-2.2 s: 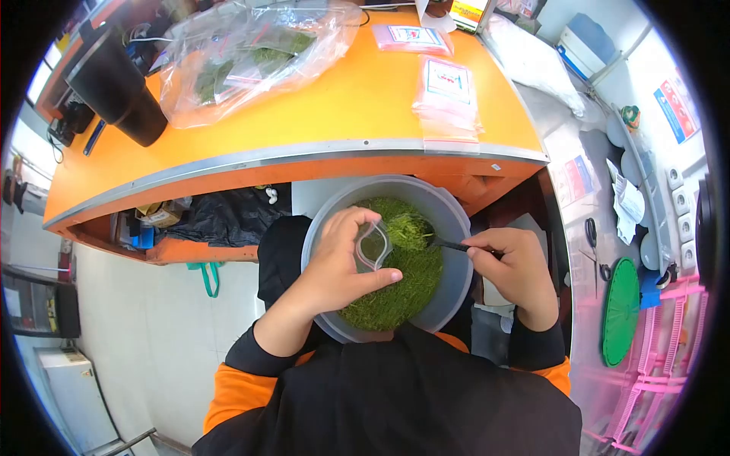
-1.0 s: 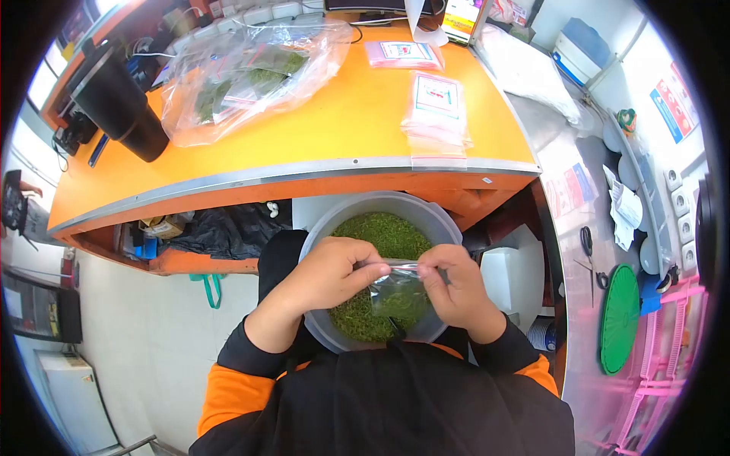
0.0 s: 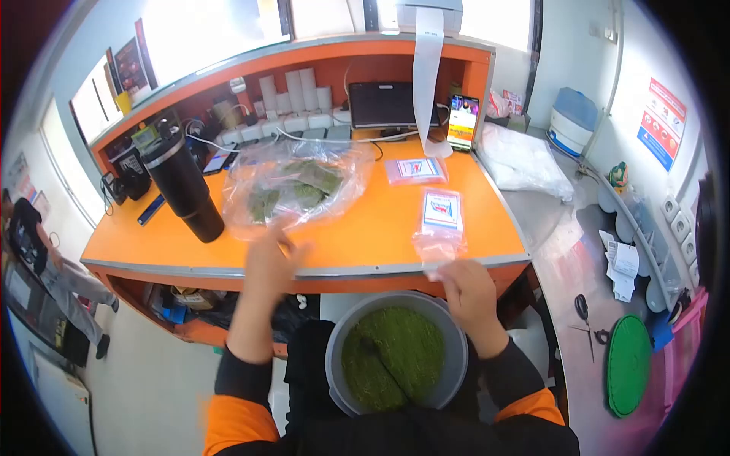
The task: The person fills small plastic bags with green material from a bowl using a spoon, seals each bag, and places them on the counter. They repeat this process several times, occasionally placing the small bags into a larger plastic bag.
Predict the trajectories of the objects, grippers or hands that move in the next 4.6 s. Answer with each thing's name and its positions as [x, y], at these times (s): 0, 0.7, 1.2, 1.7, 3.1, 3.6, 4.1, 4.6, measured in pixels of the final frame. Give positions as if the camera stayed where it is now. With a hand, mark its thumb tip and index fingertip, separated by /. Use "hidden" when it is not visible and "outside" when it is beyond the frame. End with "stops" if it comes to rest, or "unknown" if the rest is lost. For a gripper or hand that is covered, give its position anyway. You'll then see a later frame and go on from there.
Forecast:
black spoon: [383, 365] [383, 365] [383, 365] hidden [397, 383] [430, 351] [424, 332] [406, 379]
small clear zip bag: [437, 262] [402, 353] [396, 329] [385, 365] [349, 346] [380, 348] [383, 347] [388, 343]
left hand: [312, 249]/[290, 219] [385, 372]/[380, 368] [388, 350]/[379, 355] [395, 375]/[407, 334] [368, 367]/[354, 317] [396, 366]/[383, 325] [400, 364]/[382, 326] [397, 360]/[390, 315]
right hand: [445, 279]/[439, 274] [401, 345]/[409, 339] [407, 357]/[411, 356] [398, 382]/[397, 376] [420, 382]/[420, 382] [462, 357]/[459, 352] [455, 345]/[454, 336] [405, 353]/[403, 347]

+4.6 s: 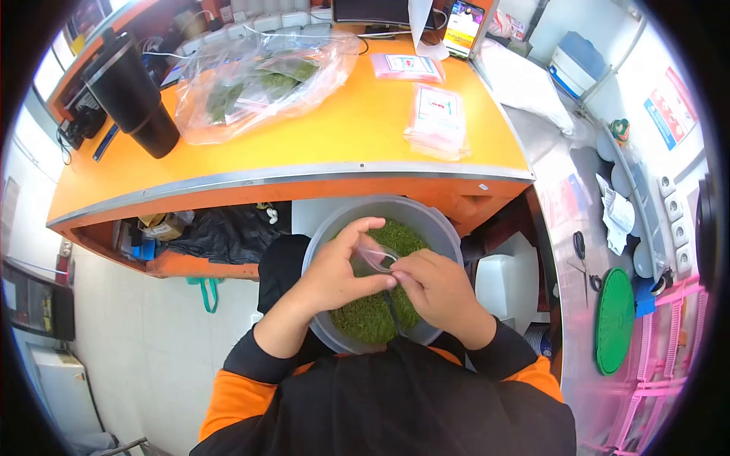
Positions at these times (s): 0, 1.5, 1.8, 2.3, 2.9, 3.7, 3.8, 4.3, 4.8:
black spoon: [394, 311] [394, 311] [394, 311] [394, 311] [394, 311] [394, 311] [375, 278] [382, 271] [412, 284]
small clear zip bag: [375, 261] [280, 92] stops
small clear zip bag: hidden [463, 155] [412, 274] [411, 278] [396, 269] [314, 271] [293, 267] [287, 297] [329, 274]
left hand: [390, 283]/[379, 225] [255, 96]/[229, 74] [393, 283]/[396, 260] [397, 306]/[376, 299] [375, 269]/[363, 274] [325, 314]/[340, 255] [303, 318]/[324, 242] [248, 303]/[324, 266] [327, 268]/[343, 221]
right hand: [399, 274]/[398, 266] [446, 178]/[444, 168] [405, 271]/[406, 268] [399, 292]/[404, 288] [399, 279]/[405, 277] [413, 270]/[408, 255] [385, 291]/[386, 279] [404, 284]/[401, 279] [442, 284]/[439, 280]

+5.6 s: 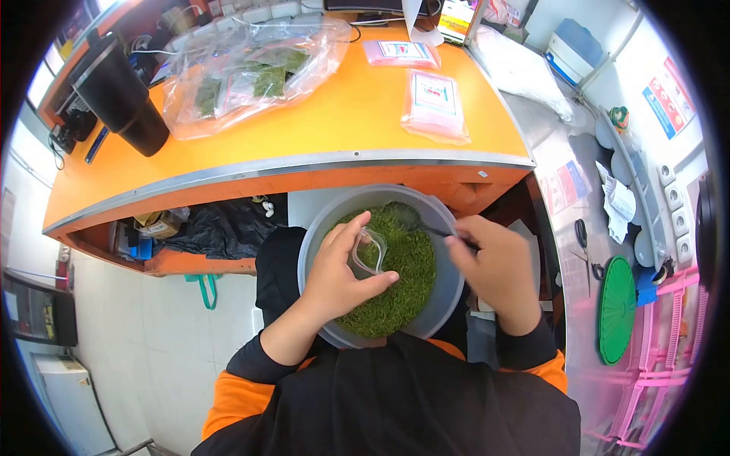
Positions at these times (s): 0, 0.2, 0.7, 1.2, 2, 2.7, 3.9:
black spoon: [433, 230] [421, 255] [389, 314] [389, 314] [389, 314] [389, 314] hidden
small clear zip bag: [368, 252] [372, 254] [395, 276] [381, 281] [268, 49] stops
small clear zip bag: hidden hidden hidden hidden [444, 131] [450, 160] [381, 263]
left hand: [388, 278]/[367, 214] [391, 277]/[366, 212] [387, 265]/[379, 259] [392, 263]/[386, 259] [361, 168]/[342, 129] [398, 237]/[395, 192] [372, 283]/[359, 281]
right hand: [453, 240]/[458, 234] [385, 284]/[389, 272] [417, 255]/[415, 250] [406, 254]/[407, 245] [439, 150]/[441, 129] [447, 170]/[463, 171] [398, 281]/[401, 275]

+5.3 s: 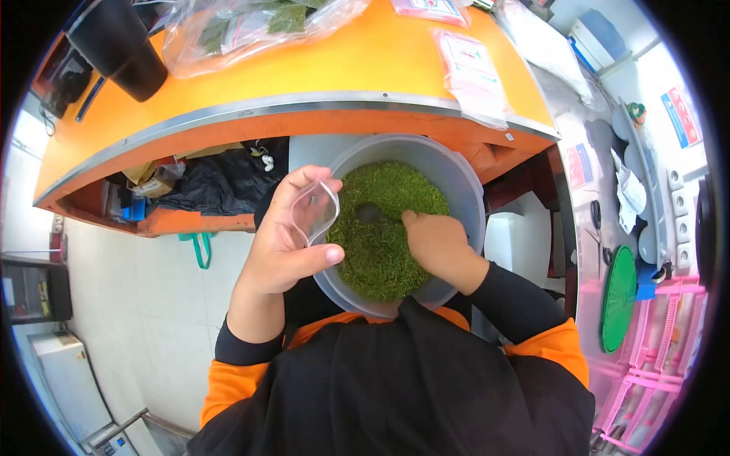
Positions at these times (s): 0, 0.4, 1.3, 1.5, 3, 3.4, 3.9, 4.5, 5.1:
black spoon: [386, 217] [406, 250] [446, 194] [463, 186] [412, 231] stops
small clear zip bag: [314, 213] [345, 208] [381, 209] [378, 205] [320, 60] [296, 1] stops
small clear zip bag: hidden hidden hidden hidden [483, 109] [485, 110] [433, 228] [407, 248] [401, 251]
left hand: [340, 256]/[325, 164] [372, 243]/[355, 163] [415, 226]/[388, 172] [411, 228]/[384, 173] [265, 1]/outside [375, 139]/[352, 89] [421, 249]/[418, 247] [401, 254]/[385, 253] [409, 273]/[416, 236]
right hand: [415, 237]/[411, 226] [438, 249]/[433, 245] [494, 212]/[493, 204] [496, 207]/[497, 196] [488, 132]/[494, 110] [471, 131]/[498, 138] [454, 206]/[461, 213] [417, 249]/[422, 247] [411, 280]/[409, 267]

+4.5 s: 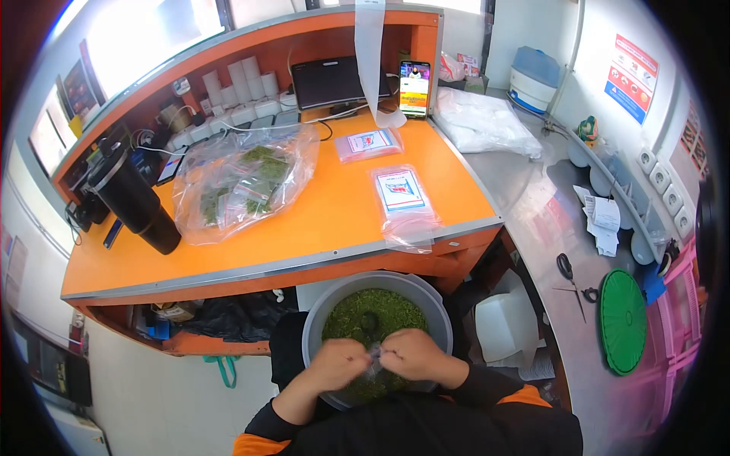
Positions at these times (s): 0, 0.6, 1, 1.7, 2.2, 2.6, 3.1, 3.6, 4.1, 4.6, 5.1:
black spoon: [371, 333] [371, 333] [365, 338] [353, 349] [398, 345] [406, 325] [382, 330] [360, 335] stops
small clear zip bag: [374, 360] [364, 364] [264, 332] [286, 351] [330, 337] [364, 340] [365, 334] [380, 366] [379, 371] [258, 196] [258, 196]
small clear zip bag: hidden hidden hidden hidden hidden hidden hidden hidden hidden [411, 238] [372, 321]
left hand: [370, 365]/[358, 366] [369, 379]/[372, 352] [235, 346]/[279, 305] [274, 378]/[288, 318] [348, 365]/[323, 308] [374, 358]/[357, 322] [377, 348]/[353, 318] [374, 360]/[368, 352] [375, 359]/[372, 357] [214, 203]/[193, 193] [359, 357]/[365, 347]
right hand: [381, 359]/[388, 357] [375, 383]/[371, 374] [365, 365]/[369, 360] [370, 358]/[364, 355] [419, 347]/[416, 340] [433, 332]/[432, 324] [374, 358]/[370, 339] [386, 353]/[384, 348] [384, 357]/[381, 352] [418, 251]/[422, 247] [400, 320]/[409, 322]

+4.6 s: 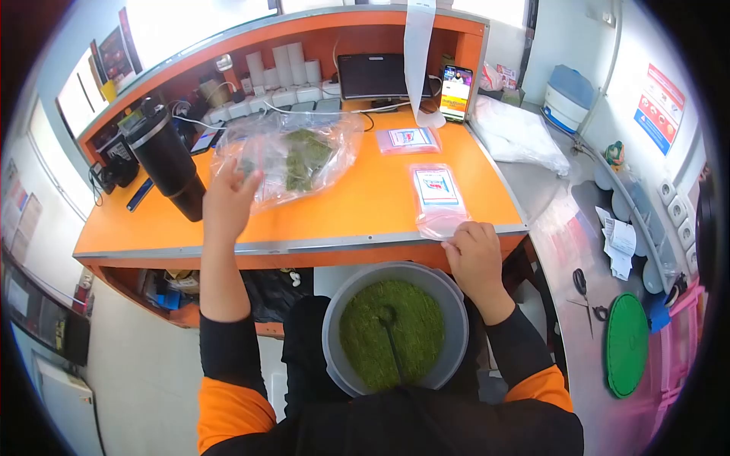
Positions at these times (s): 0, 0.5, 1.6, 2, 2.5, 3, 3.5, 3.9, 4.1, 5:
black spoon: [392, 340] [392, 340] [392, 340] [392, 340] [386, 328] [380, 360] [426, 321] [423, 313] [406, 356] hidden
small clear zip bag: [445, 231] [402, 304] [391, 340] [381, 350] [308, 312] [315, 322] [357, 314] [385, 321] [380, 322] [393, 344]
left hand: [258, 174]/[235, 162] [382, 340]/[388, 332] [388, 342]/[378, 340] [390, 369]/[402, 341] [277, 313]/[336, 289] [287, 314]/[331, 286] [376, 336]/[361, 287] [402, 341]/[389, 303] [397, 336]/[378, 303] [401, 341]/[398, 339]
right hand: [449, 245]/[454, 242] [431, 305]/[438, 308] [399, 353]/[401, 346] [395, 371]/[394, 363] [403, 359]/[399, 352] [407, 360]/[409, 360] [458, 325]/[454, 322] [458, 323]/[460, 316] [428, 328]/[431, 317] [405, 342]/[401, 334]

